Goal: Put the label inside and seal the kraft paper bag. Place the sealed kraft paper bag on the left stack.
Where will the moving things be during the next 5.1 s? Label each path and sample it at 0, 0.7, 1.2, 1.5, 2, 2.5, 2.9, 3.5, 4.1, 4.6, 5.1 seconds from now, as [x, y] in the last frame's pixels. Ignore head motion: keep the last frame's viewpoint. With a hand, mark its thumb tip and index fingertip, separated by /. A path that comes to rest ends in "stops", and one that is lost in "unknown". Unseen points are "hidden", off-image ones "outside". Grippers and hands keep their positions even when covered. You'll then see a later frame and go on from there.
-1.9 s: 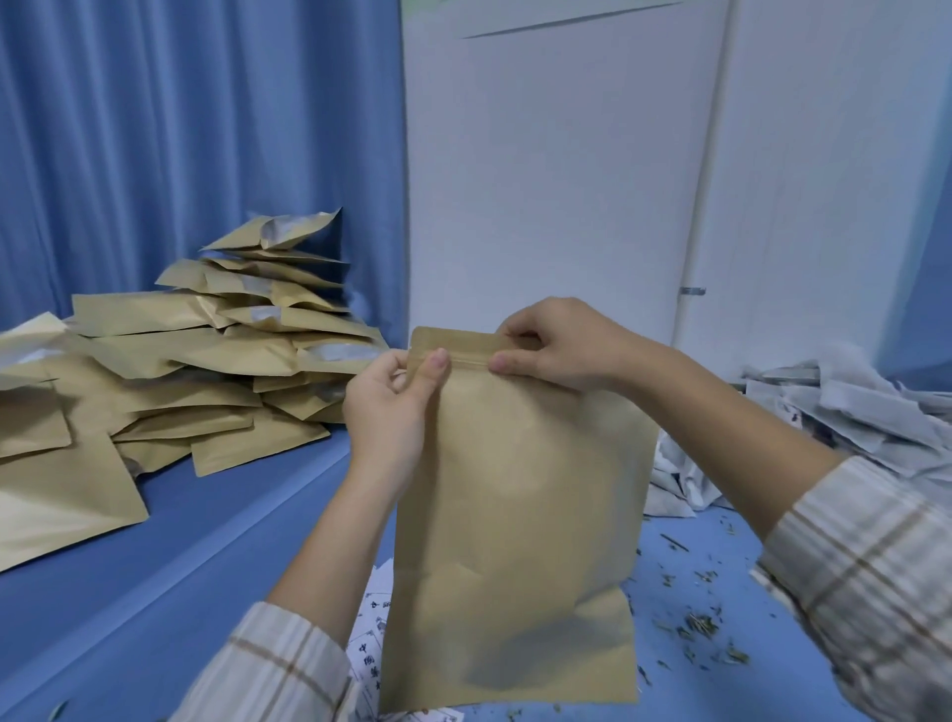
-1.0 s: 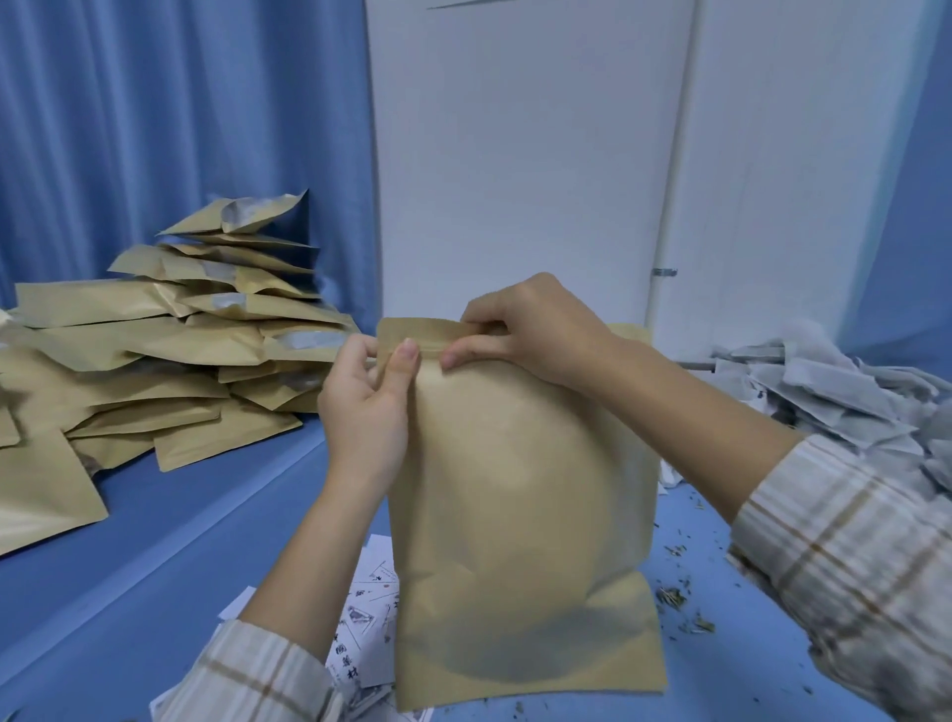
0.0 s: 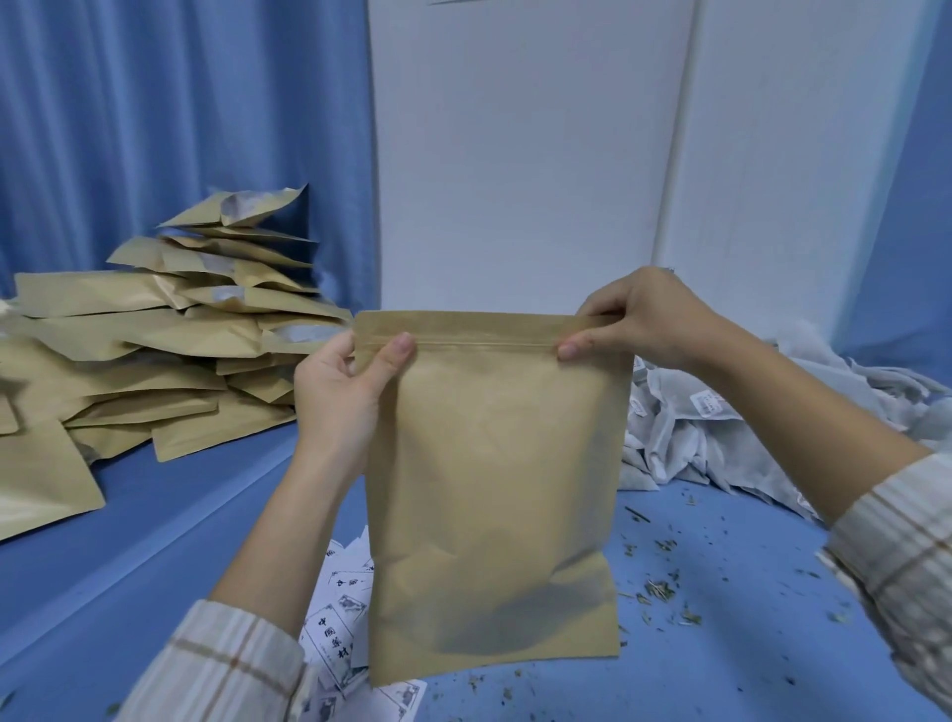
kraft paper bag: [494, 491] [499, 486] [512, 488] [499, 483] [482, 462] [486, 443] [283, 392] outside stops
kraft paper bag: hidden hidden hidden hidden hidden hidden [496, 432] [496, 432] [482, 436] [391, 318] [399, 516]
left hand: [409, 334]/[405, 336] [427, 331]/[421, 328] [443, 332]/[438, 335] [420, 330]/[414, 333] [393, 345]/[390, 346] [434, 467]/[424, 448] [84, 428]/[167, 422] [226, 418]/[250, 413] [424, 448]/[421, 468] [368, 425]/[374, 355] [410, 609]/[433, 491]
right hand: [551, 355]/[566, 345] [528, 346]/[538, 343] [469, 357]/[485, 347] [493, 352]/[568, 324] [586, 412]/[568, 381] [547, 464]/[539, 440] [340, 390]/[344, 379] [203, 389]/[231, 369] [477, 470]/[468, 442] [437, 403]/[415, 401] [507, 502]/[500, 499]

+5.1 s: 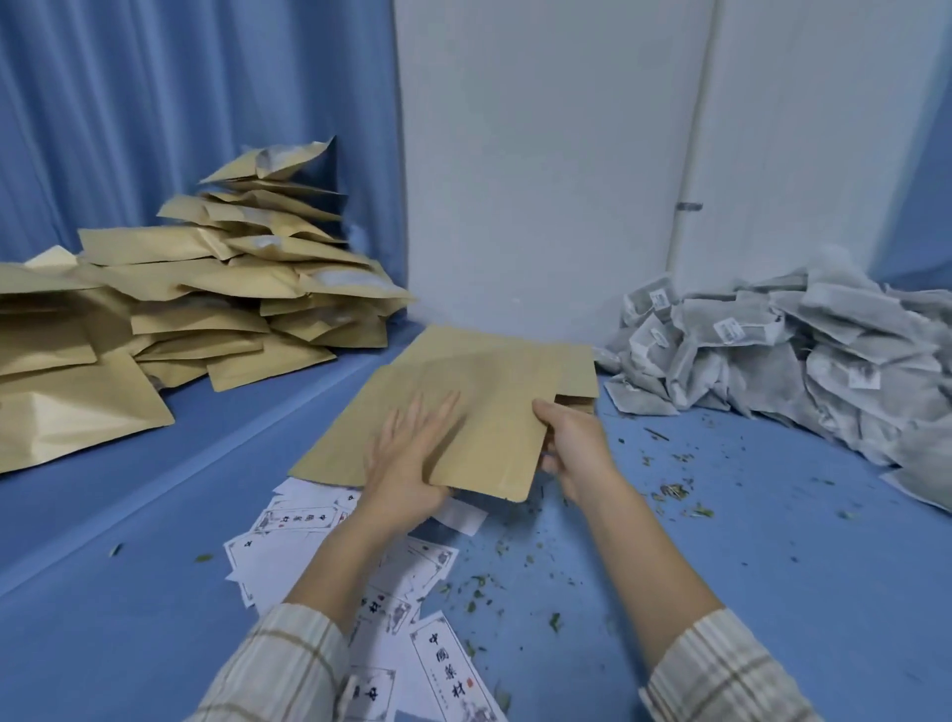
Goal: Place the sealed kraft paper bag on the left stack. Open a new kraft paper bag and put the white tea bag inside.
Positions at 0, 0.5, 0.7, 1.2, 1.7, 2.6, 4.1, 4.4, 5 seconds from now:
kraft paper bag: [431, 420] [433, 426] [452, 431] [446, 434] [443, 435] [443, 451] [570, 371] [591, 370] [681, 452]
left hand: [443, 492]/[462, 390] [539, 414]/[527, 394] [550, 416]/[541, 406] [494, 434]/[509, 460] [488, 444]/[500, 467] [539, 466]/[532, 465] [697, 387]/[713, 326] [759, 375]/[763, 355] [819, 434]/[845, 415]
right hand: [530, 404]/[523, 404] [530, 414]/[526, 411] [529, 412]/[521, 419] [535, 414]/[528, 430] [543, 431]/[529, 448] [562, 443]/[557, 477] unknown

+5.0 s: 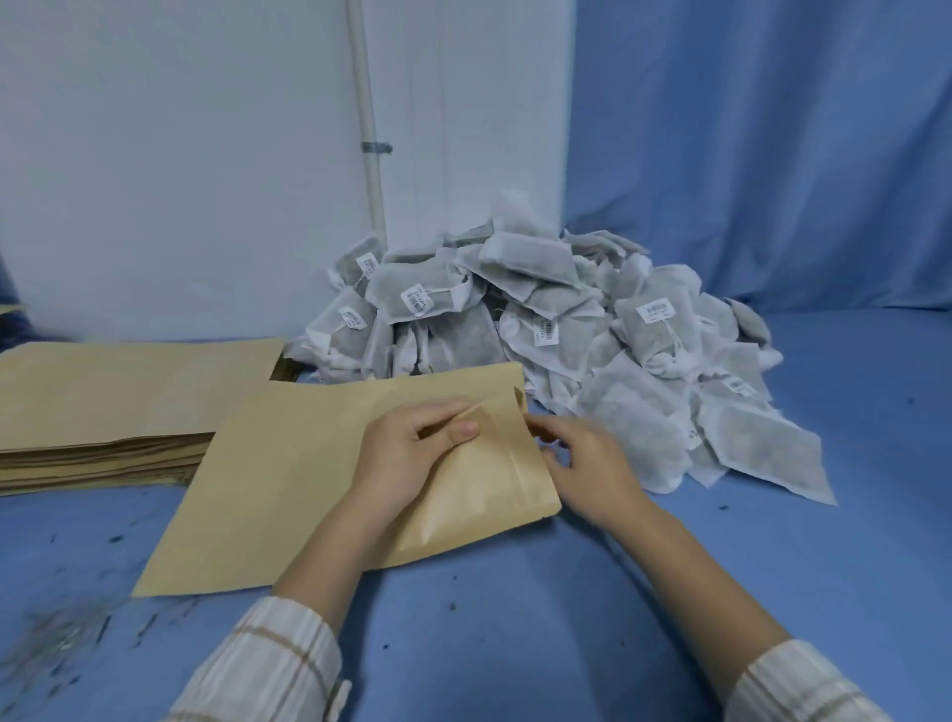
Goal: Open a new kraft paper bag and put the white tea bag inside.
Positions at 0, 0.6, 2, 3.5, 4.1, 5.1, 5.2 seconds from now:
kraft paper bag: [350, 476] [343, 474] [375, 490] [439, 478] [408, 486] [409, 492] [404, 494]
white tea bag: [637, 417] [570, 410] hidden hidden hidden hidden hidden
white tea bag: hidden [641, 382] [608, 411] hidden hidden hidden hidden
white tea bag: hidden hidden hidden [687, 442] [639, 423] hidden hidden
left hand: [479, 424]/[491, 401] [473, 430]/[485, 404] [501, 430]/[503, 403] [561, 441]/[570, 412] [533, 428]/[539, 404] [541, 423]/[545, 401] [538, 421]/[542, 399]
right hand: [536, 447]/[509, 418] [589, 442]/[579, 397] [632, 421]/[650, 385] [550, 458]/[551, 454] [632, 407]/[633, 392] [615, 436]/[622, 397] [632, 423]/[643, 395]

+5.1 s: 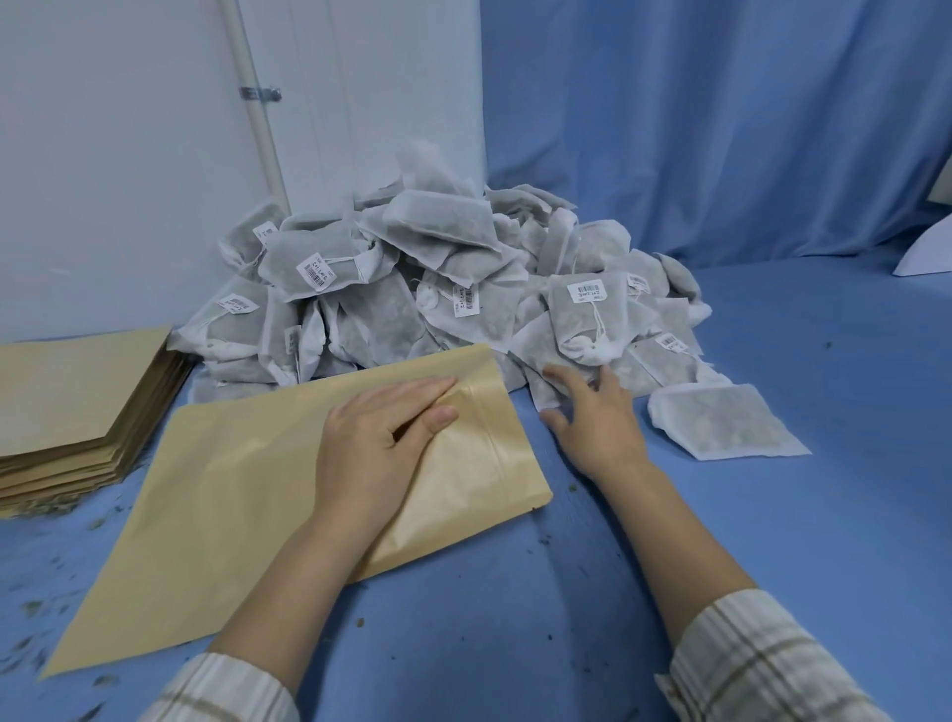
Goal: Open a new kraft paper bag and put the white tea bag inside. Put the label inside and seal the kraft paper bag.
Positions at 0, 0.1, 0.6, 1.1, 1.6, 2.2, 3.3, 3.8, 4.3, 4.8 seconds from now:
kraft paper bag: [297, 499] [293, 501] [283, 498] [274, 491] [323, 476] [288, 482] hidden hidden hidden hidden
white tea bag: [544, 354] [544, 354] [545, 373] [505, 393] hidden hidden hidden hidden hidden hidden
white tea bag: [589, 314] [589, 314] [589, 314] [589, 314] [589, 314] [646, 351] hidden hidden hidden hidden
left hand: [453, 401]/[458, 376] [449, 400]/[455, 374] [434, 397]/[441, 373] [414, 380]/[421, 352] [469, 411]/[476, 384] [441, 393]/[448, 368] unknown
right hand: [546, 406]/[552, 364] [562, 391]/[573, 360] [567, 345]/[578, 342] [523, 421]/[509, 391] [488, 410]/[479, 415] [561, 363]/[557, 367] unknown

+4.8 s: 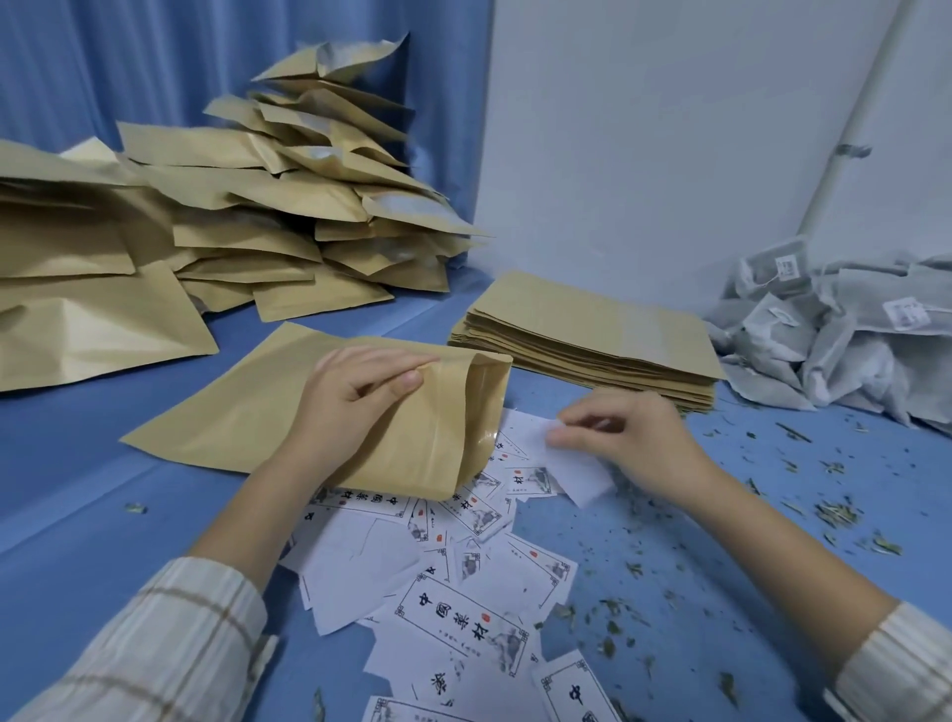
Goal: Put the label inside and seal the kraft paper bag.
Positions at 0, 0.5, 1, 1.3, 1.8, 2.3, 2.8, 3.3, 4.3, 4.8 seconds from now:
kraft paper bag: [327, 414] [399, 405] [521, 203] [570, 157] [658, 271] [718, 279] [730, 258] [794, 290] [730, 288] [729, 292]
left hand: [422, 371]/[438, 343] [451, 341]/[477, 315] [514, 181]/[520, 137] [459, 41]/[473, 46] [506, 58]/[499, 102] [599, 92]/[616, 125] [601, 67]/[560, 137] [596, 101]/[594, 127] [557, 93]/[545, 118] [576, 91]/[565, 121]
right hand: [542, 438]/[546, 431] [426, 410]/[422, 388] [490, 205]/[481, 225] outside/[719, 82] [760, 85]/[768, 81] [635, 125]/[689, 129] [614, 114]/[640, 114] [610, 107]/[681, 104] [754, 68]/[848, 129] [651, 62]/[726, 125]

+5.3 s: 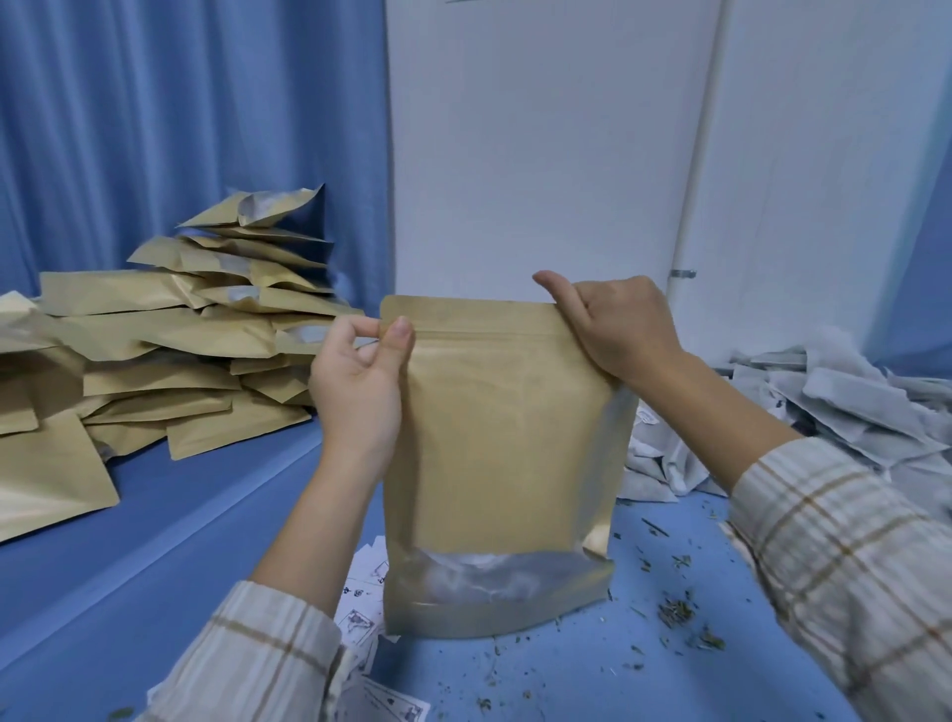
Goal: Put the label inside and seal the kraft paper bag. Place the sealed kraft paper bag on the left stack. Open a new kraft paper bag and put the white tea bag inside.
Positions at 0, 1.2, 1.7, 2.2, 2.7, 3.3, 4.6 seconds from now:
kraft paper bag: [503, 464] [340, 447] outside outside stops
kraft paper bag: [530, 438] [530, 438] [530, 438] [530, 438] [489, 444] [333, 355] [337, 531]
left hand: [395, 317]/[381, 343] [265, 470]/[285, 471] [24, 393]/[88, 389] [321, 444]/[337, 440] [458, 460]/[456, 478] [302, 457]/[331, 421] [422, 503]/[424, 521]
right hand: [543, 274]/[605, 319] [418, 445]/[412, 444] outside/[41, 339] [316, 433]/[322, 431] [500, 481]/[489, 462] [473, 401]/[443, 410] [418, 505]/[402, 511]

